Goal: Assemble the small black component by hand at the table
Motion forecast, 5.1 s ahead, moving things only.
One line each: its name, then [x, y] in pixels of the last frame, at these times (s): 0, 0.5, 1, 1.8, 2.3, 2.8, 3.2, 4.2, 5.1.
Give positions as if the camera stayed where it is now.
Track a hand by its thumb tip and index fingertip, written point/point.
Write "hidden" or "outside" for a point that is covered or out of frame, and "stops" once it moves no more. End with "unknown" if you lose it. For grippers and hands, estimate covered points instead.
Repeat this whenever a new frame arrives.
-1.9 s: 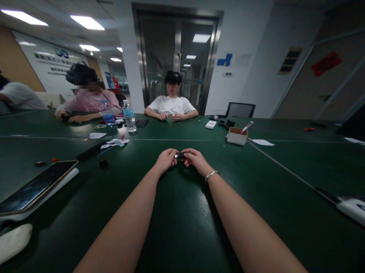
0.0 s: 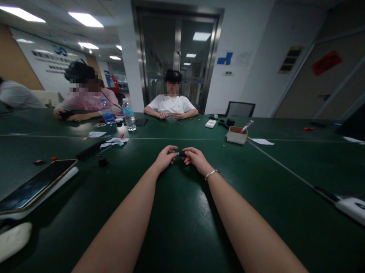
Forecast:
right hand: [185, 153]/[183, 151] [185, 153]/[183, 151] [185, 153]/[182, 151] [185, 152]/[183, 150] [186, 151]/[183, 150] [185, 152]/[183, 150] [185, 152]/[183, 150] [178, 155]/[178, 154] [180, 152]/[181, 152]

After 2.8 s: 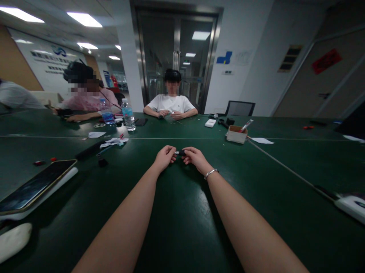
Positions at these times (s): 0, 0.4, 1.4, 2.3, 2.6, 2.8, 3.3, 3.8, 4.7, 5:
right hand: [185, 151]/[182, 150] [185, 151]/[183, 150] [177, 155]/[178, 153] [180, 152]/[181, 152] stops

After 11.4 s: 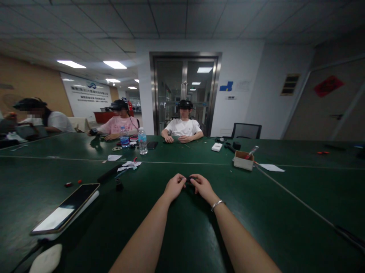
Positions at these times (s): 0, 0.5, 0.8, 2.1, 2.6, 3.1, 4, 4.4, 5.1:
left hand: [186, 178]/[186, 180] [186, 177]/[185, 182] [186, 176]/[185, 184] [183, 171]/[184, 184] [186, 176]/[186, 181] [187, 178]/[187, 177] [186, 178]/[188, 178] stops

